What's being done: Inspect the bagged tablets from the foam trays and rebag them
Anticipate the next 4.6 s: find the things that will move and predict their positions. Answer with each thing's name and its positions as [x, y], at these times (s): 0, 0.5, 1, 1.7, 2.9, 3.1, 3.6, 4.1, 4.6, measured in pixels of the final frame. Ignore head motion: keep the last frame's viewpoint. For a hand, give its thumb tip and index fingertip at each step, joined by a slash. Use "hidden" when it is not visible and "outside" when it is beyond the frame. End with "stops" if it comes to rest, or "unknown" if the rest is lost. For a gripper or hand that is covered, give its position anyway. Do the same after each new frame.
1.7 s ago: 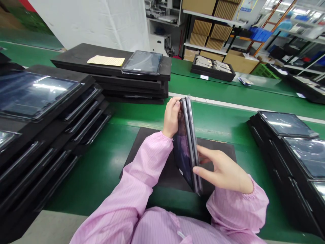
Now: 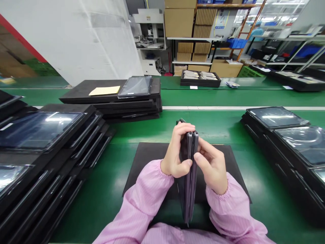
grey tablet in clear plastic wrap: [187, 174] [191, 178] [171, 163] [161, 161] [156, 163] [152, 168] [150, 165] [161, 166] [157, 164]
grey tablet in clear plastic wrap: [193, 174] [197, 178] [178, 162] [165, 157] [160, 159] [171, 163] [228, 165] [216, 159] [214, 159]
left hand: [195, 165]/[197, 132] [199, 155]/[200, 139] [185, 184]/[179, 140] [150, 174]/[151, 160] [149, 176]/[149, 162] [151, 172]/[150, 166] [140, 172]/[139, 172] [146, 185]/[148, 175] [146, 189]/[149, 178]
right hand: [192, 153]/[185, 133] [197, 153]/[189, 139] [166, 189]/[177, 159] [178, 161]/[177, 159] [186, 165]/[188, 158] [183, 173]/[186, 171] [225, 187]/[227, 182] [203, 181]/[202, 171] [157, 177]/[157, 184]

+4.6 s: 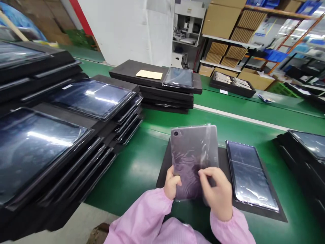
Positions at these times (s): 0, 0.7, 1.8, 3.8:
grey tablet in clear plastic wrap: [194, 161] [197, 163] [195, 168] outside
grey tablet in clear plastic wrap: [250, 175] [250, 175] [250, 175] outside
black foam tray: [222, 178] [222, 178] [222, 178] outside
left hand: [179, 182]/[182, 171] [178, 177]/[178, 168] [186, 162]/[186, 158] [273, 113]/[266, 108]
right hand: [200, 174]/[198, 181] [189, 207]/[190, 214] [236, 180]/[225, 166] outside

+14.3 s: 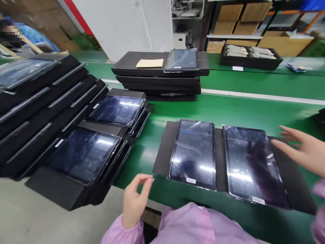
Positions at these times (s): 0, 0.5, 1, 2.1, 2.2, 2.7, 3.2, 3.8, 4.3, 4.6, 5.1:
left hand: [153, 177]/[154, 179] [171, 172]/[161, 154] [168, 176]/[161, 151] [168, 161]/[161, 144] [167, 162]/[161, 144] [217, 184]/[225, 169] [238, 190]/[237, 184] [225, 182]/[227, 190] [221, 180]/[227, 157] [219, 181]/[220, 156] [223, 181]/[226, 156]
right hand: [265, 139]/[269, 132] [208, 127]/[205, 129] [242, 155]/[251, 152] [189, 116]/[185, 111] [193, 115]/[189, 110] [266, 122]/[257, 118] [280, 172]/[267, 158] [303, 194]/[293, 175] [261, 195]/[242, 187] outside [283, 213]/[277, 198]

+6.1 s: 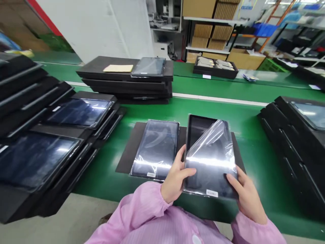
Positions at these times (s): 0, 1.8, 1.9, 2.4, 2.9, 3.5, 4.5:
grey tablet in clear plastic wrap: [156, 149] [177, 119] [182, 122] [185, 135] [197, 145] [202, 142] [207, 139]
grey tablet in clear plastic wrap: [210, 156] [177, 135] [183, 137] [179, 136] [188, 145] [193, 141] [196, 139]
left hand: [195, 170]/[188, 147] [161, 138]/[155, 133] [159, 137]/[155, 134] [148, 83]/[171, 100] [188, 87]/[196, 109] [194, 88]/[205, 108] [198, 90]/[206, 105]
right hand: [222, 170]/[221, 161] [184, 131]/[188, 134] [191, 131]/[193, 134] [170, 163]/[185, 130] [195, 153]/[194, 135] [211, 146]/[202, 134] [206, 152]/[210, 131]

